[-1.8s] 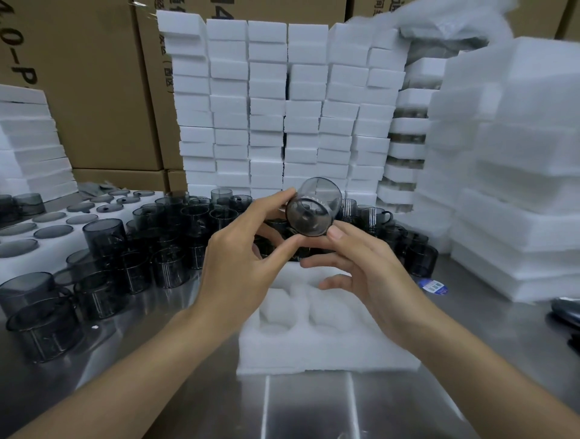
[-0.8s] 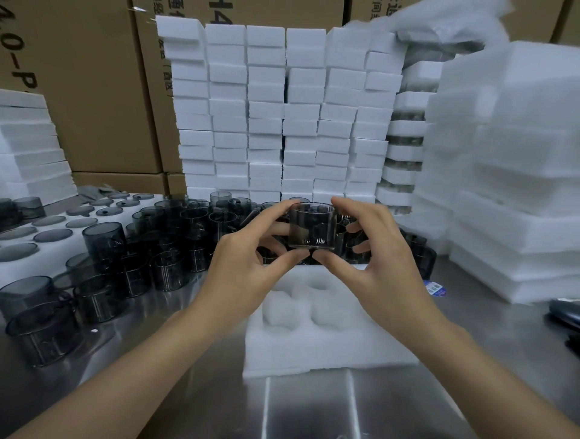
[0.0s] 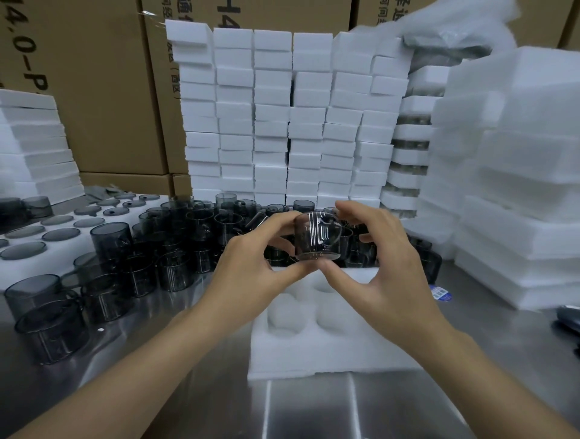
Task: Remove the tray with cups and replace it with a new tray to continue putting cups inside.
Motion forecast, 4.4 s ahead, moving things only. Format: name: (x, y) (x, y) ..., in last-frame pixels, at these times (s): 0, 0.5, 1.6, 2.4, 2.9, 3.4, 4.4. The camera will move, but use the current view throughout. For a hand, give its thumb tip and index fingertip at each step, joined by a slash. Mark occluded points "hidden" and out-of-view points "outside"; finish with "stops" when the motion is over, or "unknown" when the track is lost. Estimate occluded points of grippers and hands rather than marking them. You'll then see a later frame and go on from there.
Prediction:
smoked glass cup: (318, 235) (336, 246) (370, 242) (356, 288) (361, 311) (360, 313) (357, 318)
left hand: (321, 258)/(309, 212) (317, 268)/(317, 215) (303, 303)/(307, 292) (303, 297)/(299, 292) (304, 297)/(300, 288) (301, 297)/(301, 288) (309, 279)/(293, 286)
right hand: (325, 262)/(336, 211) (330, 267)/(330, 219) (364, 227)/(364, 219) (336, 287)/(346, 283) (328, 282)/(341, 280) (294, 330)/(290, 272) (360, 247)/(354, 222)

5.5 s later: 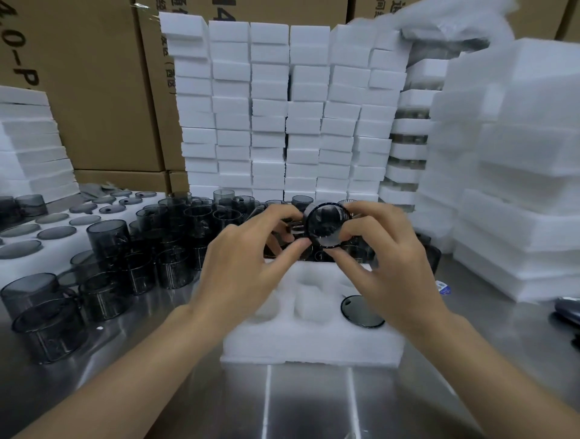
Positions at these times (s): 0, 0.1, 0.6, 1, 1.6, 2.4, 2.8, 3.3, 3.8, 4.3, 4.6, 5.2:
smoked glass cup: (327, 224) (325, 221) (326, 209) (327, 212) (333, 218) (314, 232) (320, 252) (336, 245) (316, 291) (312, 300) (309, 302) (311, 308)
left hand: (305, 239)/(301, 216) (295, 229)/(298, 220) (302, 221)/(311, 229) (305, 228)/(315, 247) (315, 232)/(307, 224) (314, 251)/(306, 197) (330, 264)/(331, 220) (315, 261)/(322, 211) (266, 248)/(293, 234) (274, 249)/(291, 246) (259, 249)/(287, 243) (221, 225)/(237, 211)
right hand: (336, 244)/(344, 234) (334, 243)/(343, 231) (332, 246)/(354, 188) (328, 249)/(351, 184) (324, 239)/(352, 214) (336, 236)/(342, 216) (307, 252)/(328, 220) (339, 233)/(329, 220) (301, 285)/(301, 268) (286, 319)/(306, 279) (272, 313)/(277, 252) (335, 250)/(333, 253)

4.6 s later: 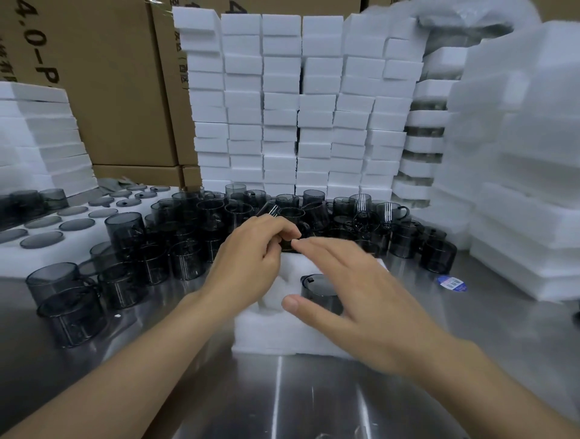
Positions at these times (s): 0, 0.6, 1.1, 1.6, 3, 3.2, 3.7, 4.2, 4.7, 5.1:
smoked glass cup: hidden hidden hidden hidden (360, 195) (353, 184) (351, 192) (354, 214) (344, 206) (345, 202)
left hand: (270, 242)/(298, 237) (232, 218)/(248, 204) (245, 238)/(252, 216) (235, 236)/(246, 220) (318, 224)/(313, 213) (312, 211)/(315, 204) (309, 204)/(315, 204) (333, 237)/(344, 265) (310, 211)/(316, 228) (323, 231)/(318, 193)
right hand: (283, 304)/(287, 244) (347, 243)/(344, 247) (367, 245)/(365, 255) (366, 246)/(364, 258) (352, 226)/(382, 177) (347, 228)/(381, 176) (342, 229)/(380, 184) (339, 233)/(364, 191) (331, 239)/(369, 199) (371, 208)/(323, 222)

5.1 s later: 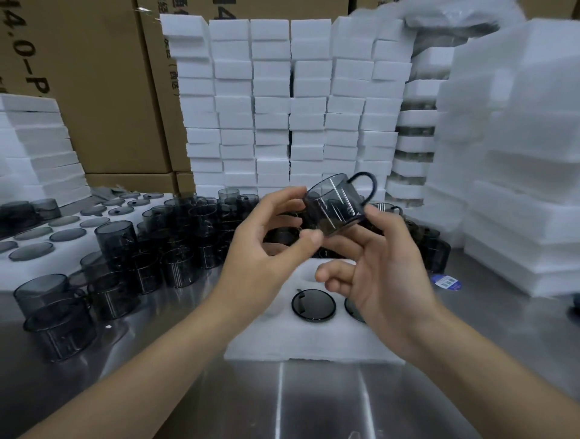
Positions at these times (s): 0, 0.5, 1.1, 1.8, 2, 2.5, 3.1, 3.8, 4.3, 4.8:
smoked glass cup: (333, 205) (329, 205) (325, 210) (319, 243) (331, 244) (308, 264) (282, 303) (281, 304) stops
white foam tray with six holes: (315, 313) (315, 313) (315, 313) (315, 313) (315, 313) (315, 313) (336, 322) stops
left hand: (312, 235)/(306, 197) (319, 233)/(304, 183) (319, 241)/(308, 182) (312, 226)/(308, 203) (295, 218)/(304, 208) (264, 243)/(280, 246) (279, 249)/(291, 252) (289, 250)/(300, 261) (302, 264)/(303, 263) (301, 269)/(306, 266)
right hand: (359, 210)/(312, 225) (347, 210)/(323, 218) (354, 209)/(308, 234) (328, 233)/(318, 217) (334, 230)/(325, 228) (300, 272)/(317, 247) (248, 335)/(302, 297) (250, 332)/(305, 307) (253, 334)/(300, 321) (261, 317)/(288, 300)

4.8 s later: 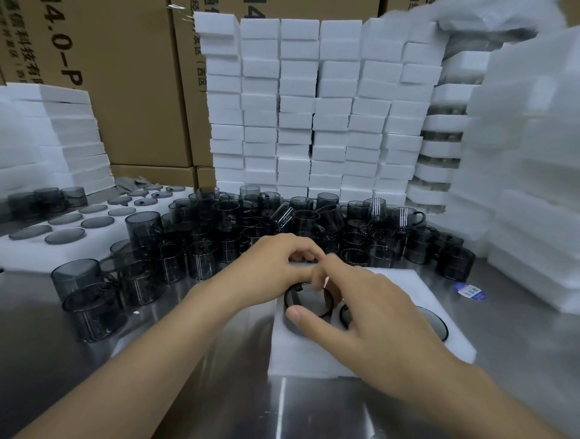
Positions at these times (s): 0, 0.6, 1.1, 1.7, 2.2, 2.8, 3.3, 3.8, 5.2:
smoked glass cup: (306, 224) (306, 224) (306, 224) (304, 224) (351, 199) (344, 208) (357, 230) (378, 223) (354, 209)
left hand: (326, 268)/(331, 265) (324, 278)/(330, 267) (289, 238)/(313, 241) (305, 224)/(305, 210) (343, 191)/(345, 190) (331, 189)/(348, 216) (345, 219)/(361, 230) (363, 207)/(371, 217) (352, 203)/(358, 212)
right hand: (292, 312)/(317, 298) (292, 330)/(319, 307) (297, 320)/(317, 306) (396, 234)/(394, 258) (369, 220)/(368, 217) (350, 224)/(360, 192) (337, 245)/(349, 203) (392, 193)/(352, 232) (347, 233)/(384, 179)

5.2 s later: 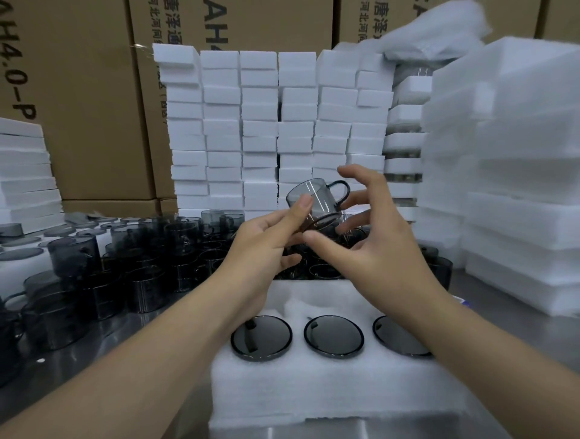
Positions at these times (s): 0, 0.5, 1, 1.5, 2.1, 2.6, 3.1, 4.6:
smoked glass cup: (314, 205) (319, 204) (319, 206) (319, 213) (315, 223) (324, 258) (333, 261) (374, 290)
left hand: (309, 197)/(320, 213) (297, 188)/(321, 204) (291, 180)/(312, 198) (301, 186)/(314, 202) (304, 189)/(318, 212) (334, 220)/(321, 263) (333, 222)/(319, 232) (270, 193)/(304, 219)
right hand: (307, 233)/(341, 169) (326, 214)/(355, 170) (329, 210)/(328, 214) (347, 191)/(317, 242) (349, 192)/(311, 236) (329, 229)/(312, 243) (329, 256)/(315, 246) (335, 218)/(324, 213)

